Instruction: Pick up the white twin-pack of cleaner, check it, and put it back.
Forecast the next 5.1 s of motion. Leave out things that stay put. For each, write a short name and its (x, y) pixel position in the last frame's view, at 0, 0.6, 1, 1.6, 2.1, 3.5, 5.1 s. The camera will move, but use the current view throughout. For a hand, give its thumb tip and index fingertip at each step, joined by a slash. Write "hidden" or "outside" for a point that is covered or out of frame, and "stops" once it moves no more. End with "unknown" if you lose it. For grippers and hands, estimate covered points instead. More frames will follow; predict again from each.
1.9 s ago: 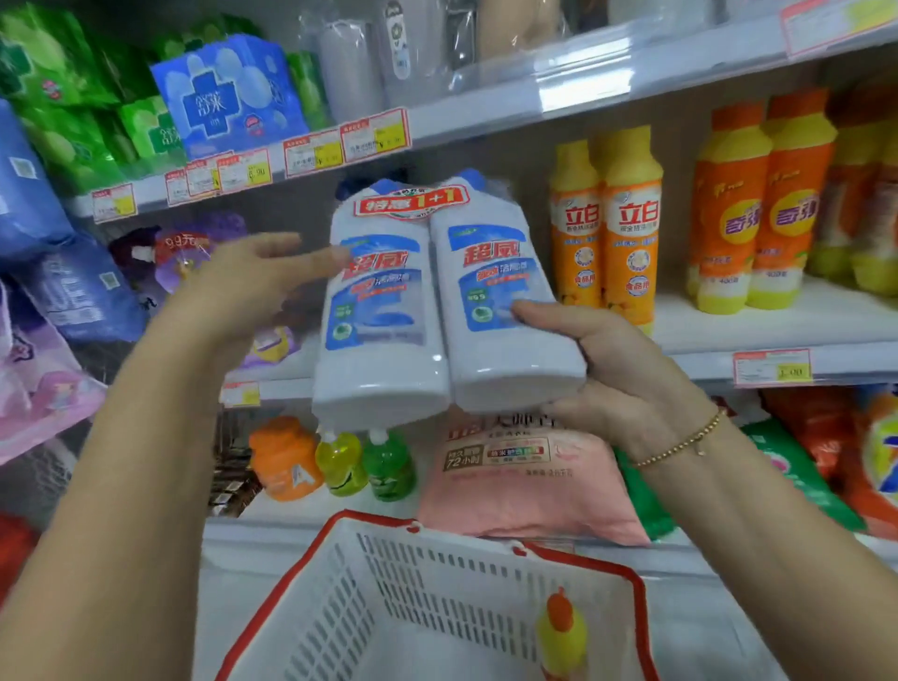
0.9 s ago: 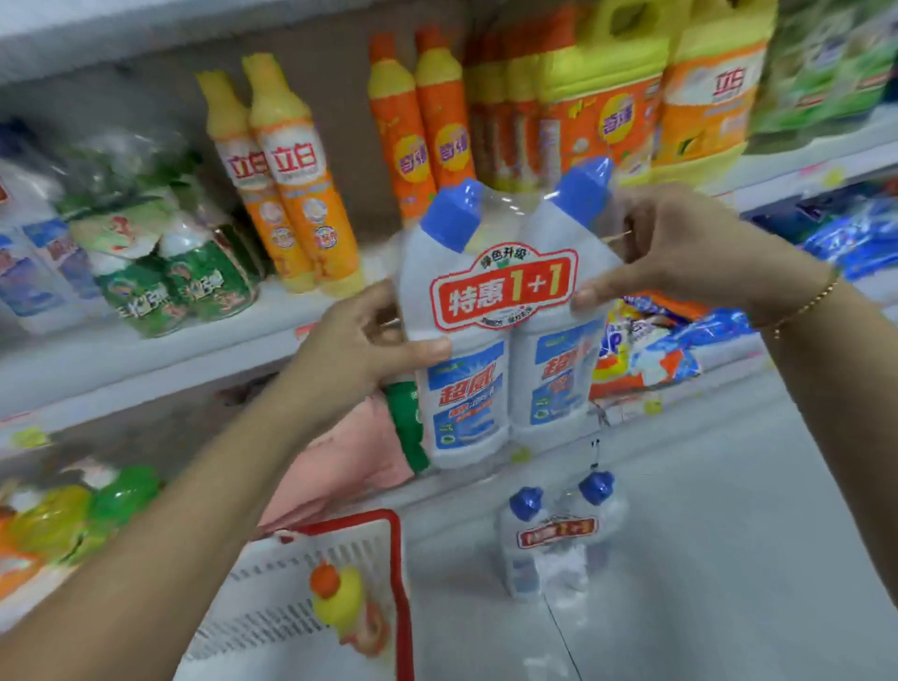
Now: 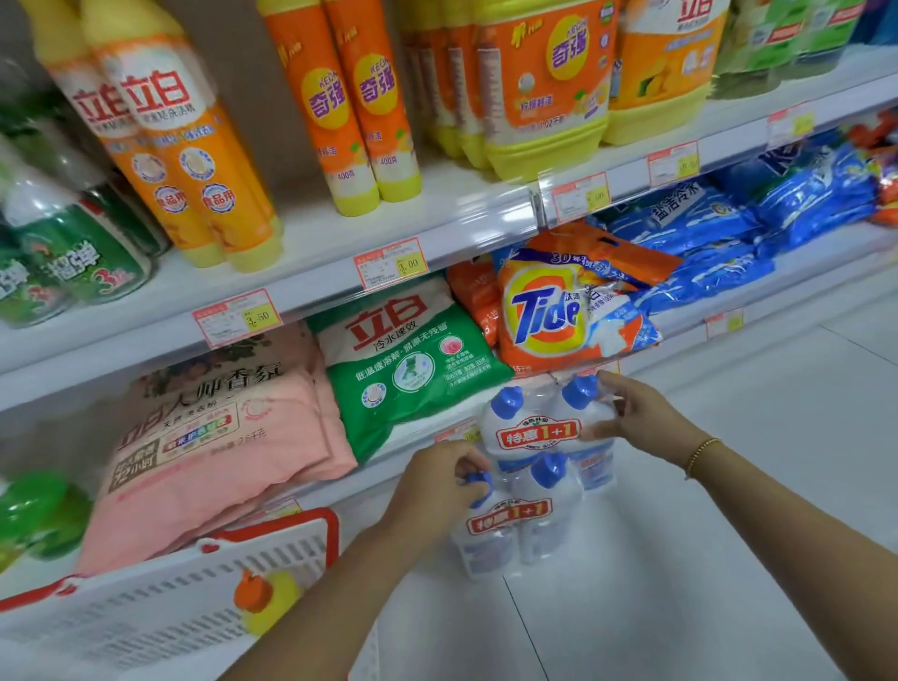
white twin-pack of cleaner with blue caps: (551, 438) (528, 456) hidden hidden hidden hidden hidden
left hand: (483, 490)/(493, 473) (478, 477)/(478, 478) (55, 255)/(65, 332) outside outside outside outside
right hand: (578, 431)/(572, 387) (593, 439)/(567, 422) (160, 262)/(171, 266) outside/(29, 334) outside/(4, 325) outside outside

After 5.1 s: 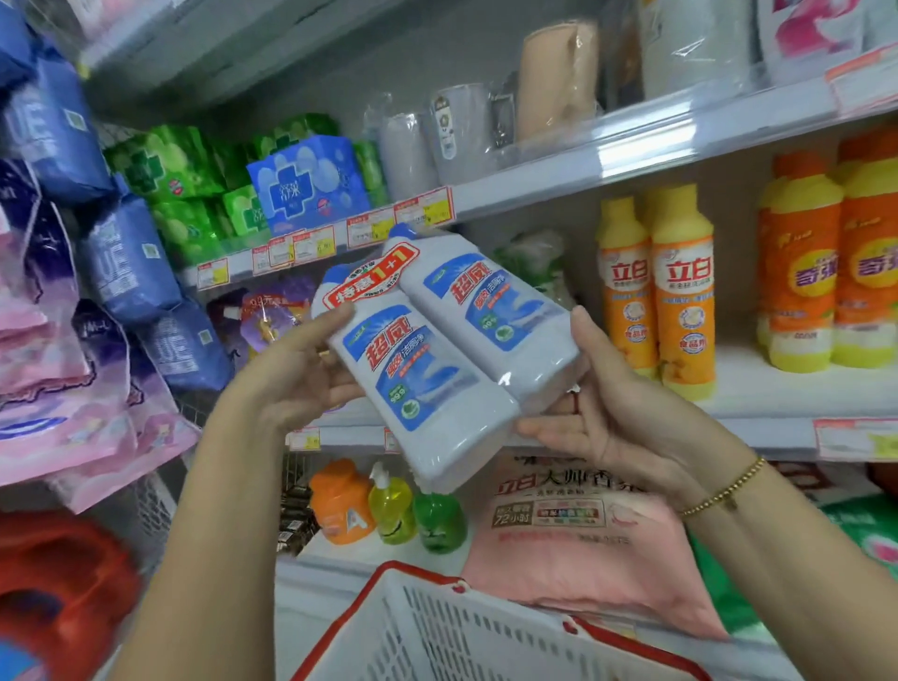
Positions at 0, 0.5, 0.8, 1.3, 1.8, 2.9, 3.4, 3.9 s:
white twin-pack of cleaner with blue caps: (446, 344) (604, 332) outside outside outside hidden hidden hidden
white twin-pack of cleaner with blue caps: (427, 250) (427, 250) (427, 250) (427, 250) (427, 250) (427, 250) (443, 292) (429, 312)
left hand: (359, 309)/(368, 320) (526, 263)/(527, 279) outside/(807, 418) outside outside (430, 345)/(424, 341) (440, 324)/(435, 314) (420, 348)/(395, 333)
right hand: (569, 313)/(511, 344) (786, 355)/(725, 327) outside outside outside (463, 392)/(484, 394) (464, 390)/(490, 405) (462, 386)/(483, 396)

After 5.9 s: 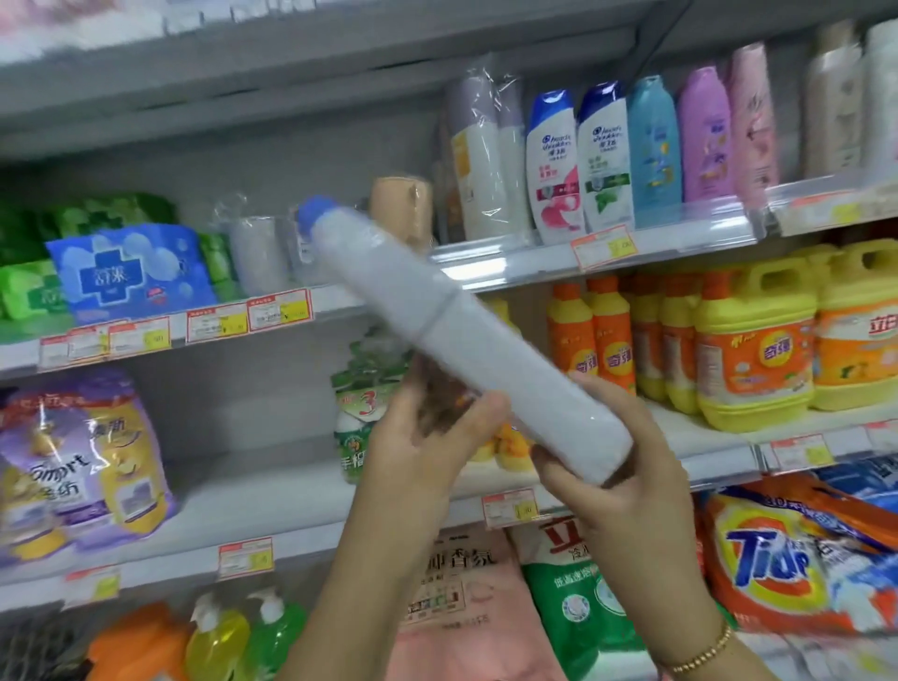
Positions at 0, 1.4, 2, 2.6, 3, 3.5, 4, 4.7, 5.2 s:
white twin-pack of cleaner with blue caps: (463, 340) (474, 282) (455, 338) (453, 343) (374, 315) (211, 418) (245, 428) (304, 385) (308, 377)
left hand: (517, 402)/(472, 336) (515, 409)/(446, 306) (395, 404)/(424, 401) (438, 452)/(445, 429) (354, 449)/(342, 424) (198, 487)/(197, 472) (238, 483)/(222, 459) (304, 427)/(279, 417) (303, 420)/(280, 419)
right hand: (524, 465)/(560, 390) (484, 467)/(531, 357) (491, 477)/(467, 414) (490, 412)/(462, 386) (368, 411)/(392, 355) (252, 471)/(255, 431) (265, 471)/(275, 443) (306, 485)/(319, 500) (304, 483)/(318, 494)

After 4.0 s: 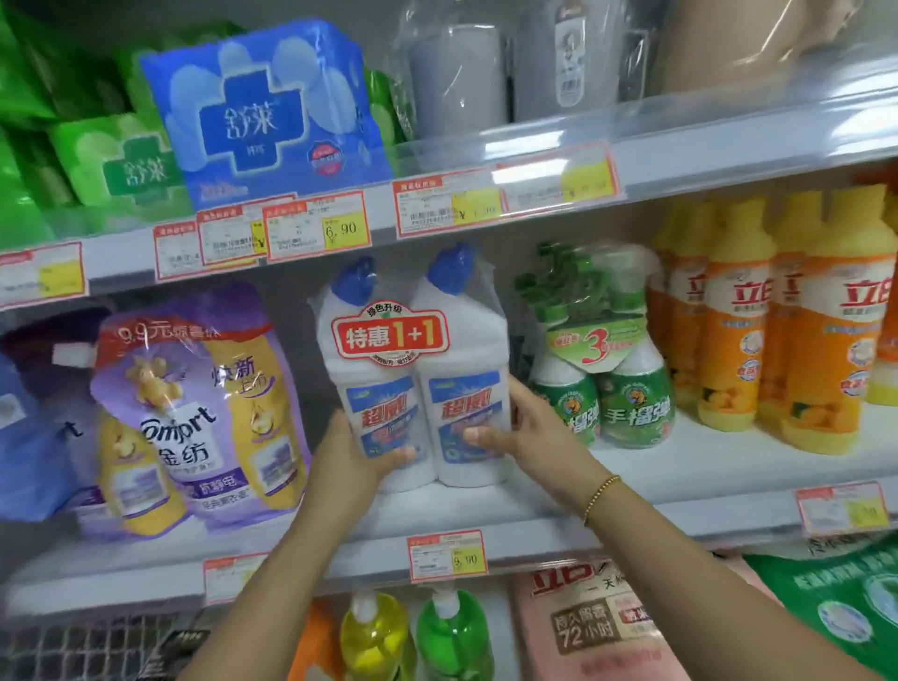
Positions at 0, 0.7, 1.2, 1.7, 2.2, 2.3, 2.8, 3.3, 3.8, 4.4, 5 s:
white twin-pack of cleaner with blue caps: hidden hidden hidden hidden outside outside outside outside (641, 404) (424, 364) (430, 326)
white twin-pack of cleaner with blue caps: (414, 376) (436, 320) (431, 311) (445, 313) (445, 313) (445, 313) (445, 313) (445, 313) (445, 313) (445, 313) hidden
left hand: (414, 451)/(383, 417) (446, 374)/(407, 360) (434, 365)/(399, 363) (504, 378)/(474, 425) outside outside outside outside (552, 481)/(484, 422) (415, 412)/(382, 383) (424, 353)/(406, 340)
right hand: (465, 438)/(465, 399) (501, 456)/(523, 477) (502, 453)/(518, 469) (527, 474)/(541, 480) outside outside outside outside (809, 405)/(798, 282) (601, 447)/(635, 463) (598, 448)/(624, 467)

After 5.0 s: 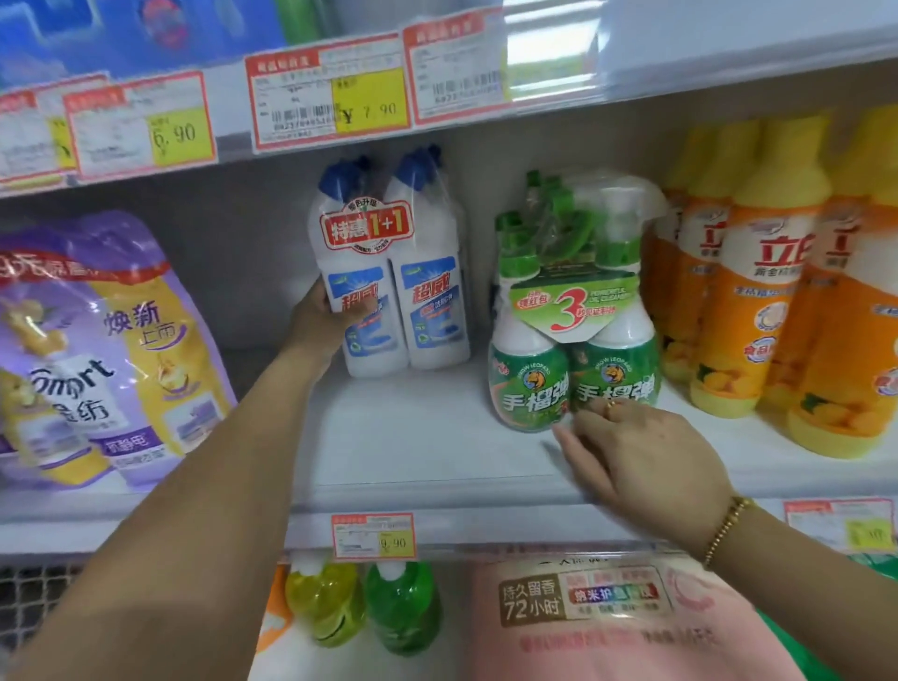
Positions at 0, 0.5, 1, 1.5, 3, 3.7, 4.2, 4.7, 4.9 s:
white twin-pack of cleaner with blue caps: (390, 270) (391, 269) (393, 266) (421, 288) (421, 288) (421, 288) hidden hidden hidden
white twin-pack of cleaner with blue caps: outside outside outside outside outside (362, 320) (384, 284) stops
left hand: (381, 301)/(366, 283) (381, 295)/(372, 277) (383, 295)/(374, 295) outside outside/(732, 621) (357, 383)/(327, 351) (379, 333)/(363, 313) (485, 380)/(470, 430) (828, 602)/(728, 669)
right hand: (559, 432)/(589, 453) (565, 427)/(586, 448) (568, 427)/(592, 452) (867, 550)/(826, 507) unknown

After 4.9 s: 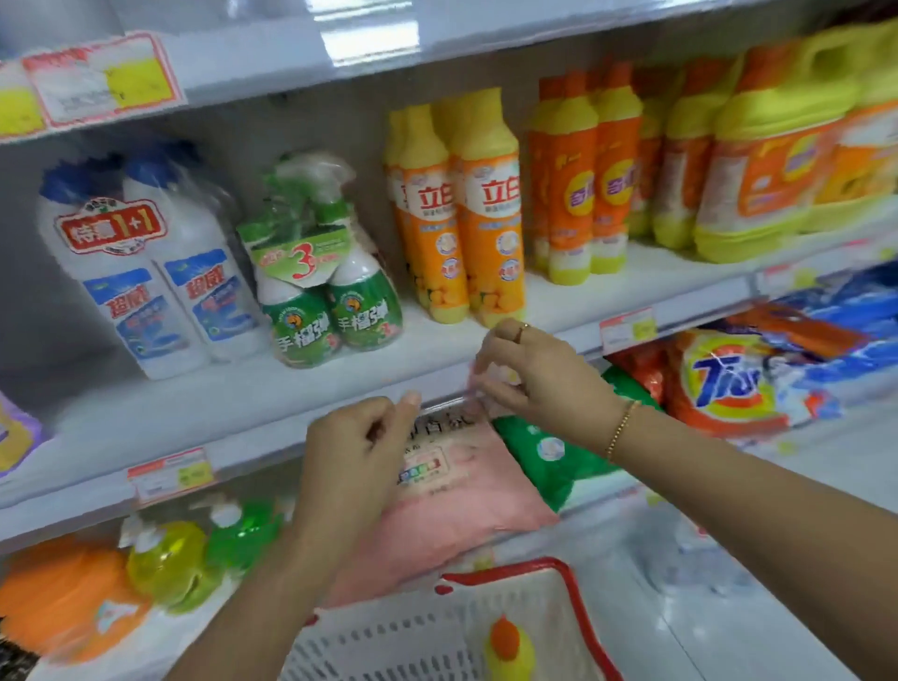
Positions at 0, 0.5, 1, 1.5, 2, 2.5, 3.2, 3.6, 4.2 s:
white twin-pack of cleaner with blue caps: (697, 552) (697, 552) (715, 551) (723, 507) (266, 334) (128, 301) (153, 290) (164, 281) (159, 283)
left hand: (415, 392)/(387, 455) (726, 531)/(671, 467) (731, 579)/(686, 504) (711, 596)/(654, 507) (277, 391)/(205, 360) (85, 355)/(14, 320) (120, 327)/(97, 314) (130, 311)/(108, 309) (129, 313)/(108, 310)
right hand: (470, 377)/(478, 370) (838, 524)/(829, 454) (784, 546)/(777, 512) (794, 477)/(786, 431) (191, 312)/(200, 223) (267, 325)/(279, 313) (311, 352)/(341, 370) (310, 349)/(342, 367) (308, 353)/(337, 360)

